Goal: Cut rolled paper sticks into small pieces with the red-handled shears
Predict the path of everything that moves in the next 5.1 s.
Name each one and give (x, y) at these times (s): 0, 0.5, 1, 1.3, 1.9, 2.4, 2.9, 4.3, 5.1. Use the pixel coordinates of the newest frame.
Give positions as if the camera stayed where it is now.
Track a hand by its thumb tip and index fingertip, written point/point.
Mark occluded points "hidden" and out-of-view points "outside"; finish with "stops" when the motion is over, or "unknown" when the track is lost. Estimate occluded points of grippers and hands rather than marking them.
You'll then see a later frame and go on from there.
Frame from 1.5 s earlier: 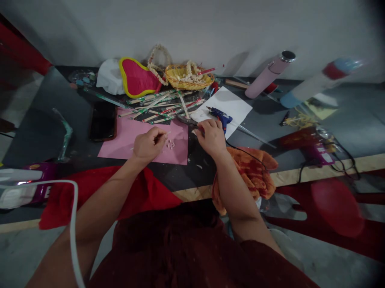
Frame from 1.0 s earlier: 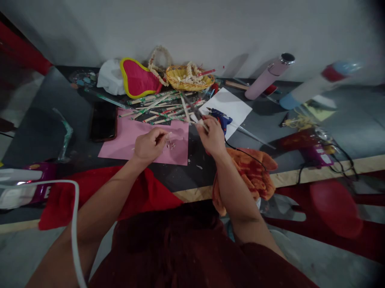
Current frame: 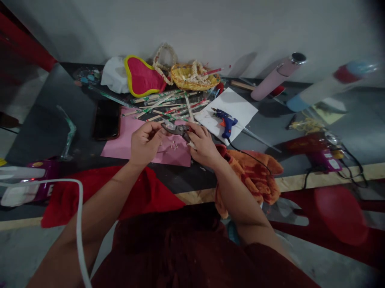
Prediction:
short rolled paper stick piece: (164, 127) (165, 130) (167, 133) (167, 133) (165, 136) (168, 133) stops
left hand: (168, 129)/(166, 131) (170, 131)/(168, 134) (170, 133)/(168, 136) (171, 134)/(170, 135) (171, 138)/(169, 139) (173, 135)/(170, 136) (170, 134)/(167, 139) (173, 137)/(174, 142) (171, 135)/(172, 140)
right hand: (191, 146)/(183, 134) (188, 143)/(186, 130) (190, 141)/(184, 127) (189, 141)/(186, 126) (191, 143)/(184, 127) (190, 141)/(186, 125) (191, 142)/(185, 128) (193, 143)/(185, 127) (193, 142)/(186, 126)

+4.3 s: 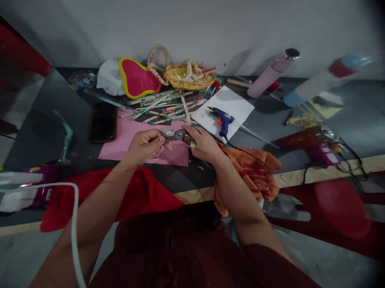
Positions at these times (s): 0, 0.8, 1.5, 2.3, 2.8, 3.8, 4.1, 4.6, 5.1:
red-handled shears: (181, 135) (181, 134) (196, 119) (195, 126) stops
short rolled paper stick piece: (163, 136) (162, 134) (146, 117) (176, 145) (177, 145) (167, 134) (167, 133) (171, 136) (175, 141)
left hand: (168, 137)/(169, 142) (167, 135)/(168, 140) (150, 122)/(152, 128) (173, 146)/(175, 145) (175, 146)/(177, 146) (166, 135)/(167, 134) (165, 135)/(167, 133) (169, 138)/(171, 136) (175, 142)/(176, 142)
right hand: (189, 143)/(181, 126) (189, 141)/(182, 126) (194, 133)/(200, 113) (179, 141)/(178, 152) (180, 143)/(179, 154) (187, 142)/(177, 141) (176, 148)/(171, 147) (179, 143)/(176, 143) (178, 143)/(177, 144)

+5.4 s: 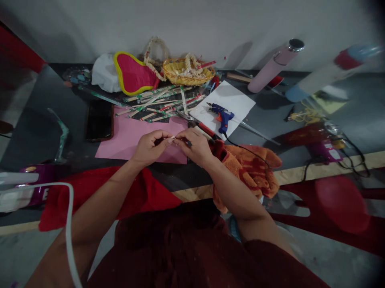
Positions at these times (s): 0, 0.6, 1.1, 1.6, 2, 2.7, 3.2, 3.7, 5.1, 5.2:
red-handled shears: (193, 123) (193, 123) (193, 123) (193, 123) (193, 123) (196, 118) (180, 123) (174, 125) stops
short rolled paper stick piece: (173, 138) (173, 139) (175, 140) (176, 140) (175, 141) (167, 132) (160, 127) (153, 123) stops
left hand: (174, 140)/(174, 139) (173, 140)/(174, 140) (173, 141)/(174, 142) (173, 141)/(173, 141) (173, 141)/(173, 141) (165, 134)/(166, 135) (158, 127)/(158, 128) (154, 126)/(155, 126) stops
right hand: (175, 141)/(175, 141) (177, 141)/(174, 141) (179, 141)/(177, 142) (180, 139)/(177, 140) (185, 134)/(182, 133) (197, 125)/(199, 125) (186, 140)/(179, 131) stops

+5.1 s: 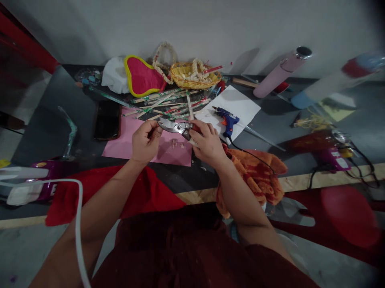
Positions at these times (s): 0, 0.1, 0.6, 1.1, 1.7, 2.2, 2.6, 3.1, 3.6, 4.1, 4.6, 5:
red-handled shears: (181, 127) (181, 127) (182, 128) (189, 123) (186, 131) (188, 129) (189, 130) (189, 130) (190, 129) (187, 130) (189, 126) (190, 126)
short rolled paper stick piece: (160, 125) (160, 125) (162, 127) (163, 127) (179, 141) (180, 140) (180, 140) (181, 139) (177, 137) (169, 132) (170, 132) (172, 133)
left hand: (162, 128)/(163, 129) (162, 128)/(162, 129) (164, 129)/(164, 130) (162, 126)/(164, 128) (179, 142)/(180, 142) (179, 142)/(180, 141) (180, 142)/(179, 142) (180, 142)/(178, 142) (176, 140)/(176, 138) (168, 135)/(168, 134) (169, 136)/(169, 135) (171, 136)/(172, 135)
right hand: (192, 143)/(186, 132) (193, 142)/(187, 132) (196, 141)/(187, 134) (191, 139)/(188, 129) (182, 143)/(180, 141) (183, 140)/(182, 140) (184, 140)/(183, 140) (184, 140)/(183, 140) (186, 139)/(184, 138) (188, 141)/(188, 137) (192, 136)/(187, 132) (182, 145)/(179, 146)

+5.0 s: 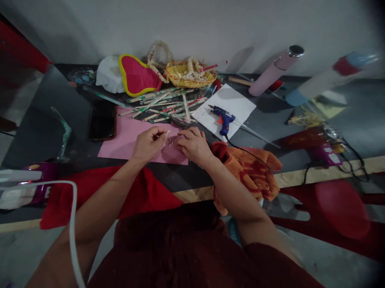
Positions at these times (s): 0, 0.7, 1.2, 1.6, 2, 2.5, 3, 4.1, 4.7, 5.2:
red-handled shears: (185, 125) (185, 125) (185, 125) (185, 125) (185, 125) (185, 125) (187, 127) (209, 109) (181, 125) (177, 130)
short rolled paper stick piece: (168, 132) (176, 139) (177, 138) (177, 138) (176, 138) (172, 136) (169, 132) (165, 127) (154, 121) (161, 129)
left hand: (167, 135)/(168, 134) (178, 140)/(178, 142) (178, 139)/(178, 142) (178, 141)/(175, 140) (175, 141)/(174, 141) (172, 138)/(171, 138) (169, 135)/(168, 135) (164, 129)/(165, 130) (156, 122)/(157, 124) (165, 129)/(166, 131)
right hand: (178, 144)/(176, 145) (177, 140)/(178, 139) (178, 140)/(177, 139) (178, 139)/(177, 139) (178, 139)/(177, 140) (181, 140)/(178, 141) (190, 134)/(190, 131) (206, 126)/(202, 122) (190, 142)/(184, 132) (186, 145)/(181, 135)

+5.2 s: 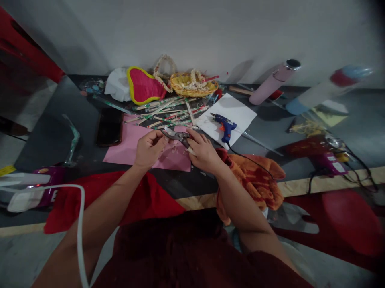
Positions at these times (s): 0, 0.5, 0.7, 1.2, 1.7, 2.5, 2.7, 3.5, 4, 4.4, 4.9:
left hand: (169, 137)/(171, 138) (170, 137)/(170, 140) (170, 138)/(170, 141) (169, 138)/(168, 139) (169, 138)/(167, 142) (170, 141)/(168, 144) (169, 138)/(165, 143) (169, 138)/(167, 143) (169, 142)/(168, 145) (169, 139)/(168, 143) (170, 145)/(169, 148)
right hand: (189, 151)/(184, 142) (188, 151)/(183, 131) (189, 151)/(183, 132) (190, 150)/(183, 131) (191, 150)/(182, 131) (191, 150)/(182, 131) (191, 150)/(182, 132) stops

